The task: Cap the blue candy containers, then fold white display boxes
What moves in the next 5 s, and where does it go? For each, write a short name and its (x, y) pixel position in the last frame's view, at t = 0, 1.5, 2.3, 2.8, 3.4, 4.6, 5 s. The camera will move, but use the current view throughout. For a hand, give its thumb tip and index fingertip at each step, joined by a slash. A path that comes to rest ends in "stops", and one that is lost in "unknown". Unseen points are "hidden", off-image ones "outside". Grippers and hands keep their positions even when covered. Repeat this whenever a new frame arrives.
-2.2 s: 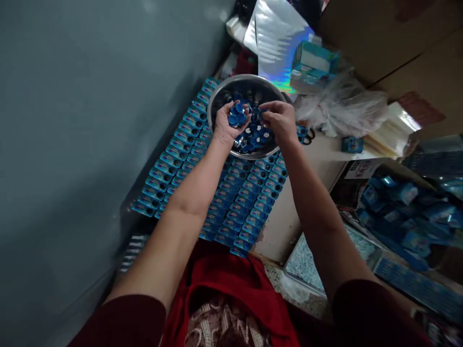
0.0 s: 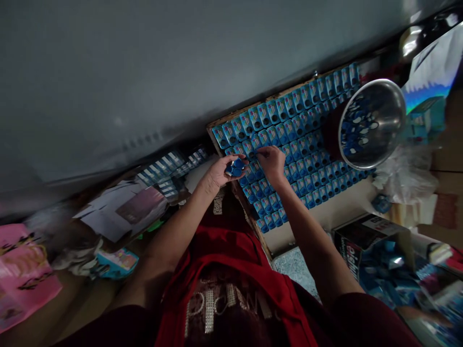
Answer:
handful of blue caps: (236, 168) (213, 168) (221, 175) (214, 168) (215, 169) (207, 161) (211, 163)
left hand: (237, 158)/(243, 157) (209, 155)/(217, 155) (221, 164)/(227, 162) (212, 157)/(219, 155) (214, 158)/(220, 154) (203, 151)/(209, 148) (207, 154)/(213, 150)
right hand: (257, 155)/(255, 153) (248, 158)/(247, 157) (233, 173)/(231, 171) (239, 160)/(240, 156) (224, 169)/(221, 168) (227, 137)/(228, 133) (222, 162)/(219, 161)

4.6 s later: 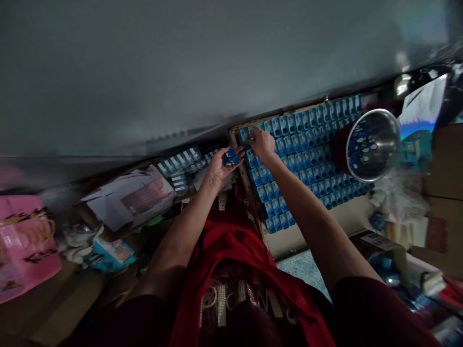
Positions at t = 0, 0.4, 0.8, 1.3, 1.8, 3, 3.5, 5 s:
handful of blue caps: (231, 157) (233, 159) (232, 151) (234, 154) (245, 163) (249, 160) (253, 152) (258, 143)
left hand: (229, 148)/(234, 145) (232, 151)/(237, 148) (231, 143)/(236, 141) (233, 145)/(241, 143) (248, 155)/(248, 154) (251, 151)/(253, 150) (254, 140)/(261, 140) (261, 129)/(268, 130)
right hand: (249, 139)/(250, 136) (243, 160)/(239, 159) (260, 141)/(257, 139) (254, 134)/(256, 135) (254, 157)/(247, 153) (259, 155)/(254, 153) (272, 133)/(273, 133) (274, 120)/(281, 126)

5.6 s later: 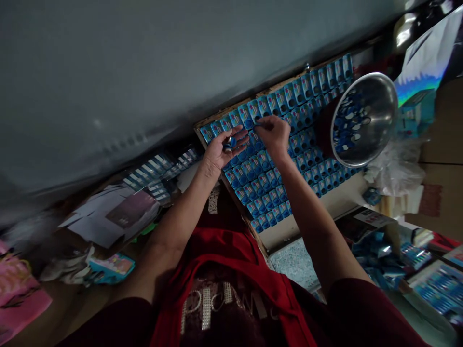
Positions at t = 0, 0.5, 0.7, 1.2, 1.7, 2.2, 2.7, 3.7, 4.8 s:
handful of blue caps: (229, 144) (228, 134) (230, 137) (241, 145) (248, 145) (250, 130) (256, 142) (256, 136) hidden
left hand: (233, 131)/(241, 128) (226, 116)/(241, 114) (227, 118)/(241, 116) (243, 132)/(249, 130) (252, 135)/(249, 126) (249, 116)/(248, 120) (263, 127)/(257, 130) (258, 129)/(264, 123) (269, 122)/(261, 122)
right hand: (257, 128)/(254, 124) (254, 98)/(265, 109) (249, 119)/(251, 121) (253, 138)/(250, 138) (261, 133)/(261, 134) (265, 106)/(272, 110) (263, 139)/(258, 136) (259, 131)/(261, 130) (277, 107)/(283, 106)

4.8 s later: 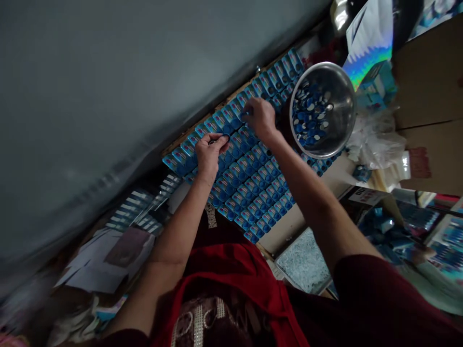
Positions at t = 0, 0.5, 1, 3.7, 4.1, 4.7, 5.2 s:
handful of blue caps: hidden hidden hidden (329, 137) (326, 121) (341, 121) (266, 168)
left hand: (227, 134)/(219, 136) (241, 138)/(240, 138) (231, 128)/(243, 133) (343, 121)/(343, 121) (332, 107)/(336, 111) (352, 100)/(361, 109) (267, 155)/(272, 157)
right hand: (236, 115)/(242, 111) (257, 133)/(254, 132) (246, 118)/(257, 124) unknown

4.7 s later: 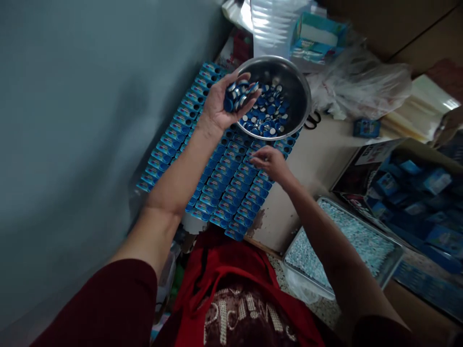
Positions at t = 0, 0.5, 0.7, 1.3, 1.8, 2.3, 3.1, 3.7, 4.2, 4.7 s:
handful of blue caps: (239, 94) (214, 164) (212, 166) (229, 175) (230, 170) (242, 183) (246, 176) (253, 193) (244, 190) (252, 187)
left hand: (232, 74)/(245, 76) (211, 152)/(214, 152) (211, 154)/(214, 154) (230, 164)/(233, 165) (231, 160)/(236, 160) (244, 172)/(245, 171) (246, 164)/(252, 163) (256, 183)/(260, 182) (247, 178)/(252, 177) (254, 176)/(257, 175)
right hand: (249, 158)/(251, 159) (239, 158)/(239, 154) (240, 159)/(239, 152) (255, 170)/(253, 166) (258, 164)/(262, 158) (250, 176)/(244, 175) (276, 173)/(278, 166) (265, 193)/(258, 188) (273, 179)/(273, 177) (260, 176)/(257, 177)

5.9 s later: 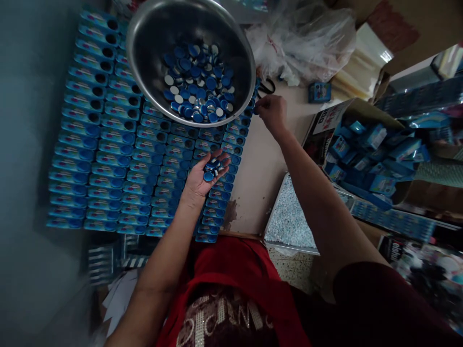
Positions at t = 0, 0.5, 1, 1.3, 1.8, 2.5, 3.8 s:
handful of blue caps: (213, 170) (213, 162) (213, 156) (213, 153) (221, 149) (239, 161) (229, 163)
left hand: (210, 154)/(220, 153) (207, 146)/(217, 143) (207, 142)/(217, 139) (206, 139)/(216, 137) (217, 135)/(226, 129) (234, 143)/(244, 146) (229, 153)/(234, 144)
right hand: (258, 103)/(257, 105) (248, 107)/(251, 109) (249, 106)/(253, 109) (250, 105)/(252, 108) (243, 101)/(254, 106) (235, 149)/(241, 154) (230, 161)/(227, 155)

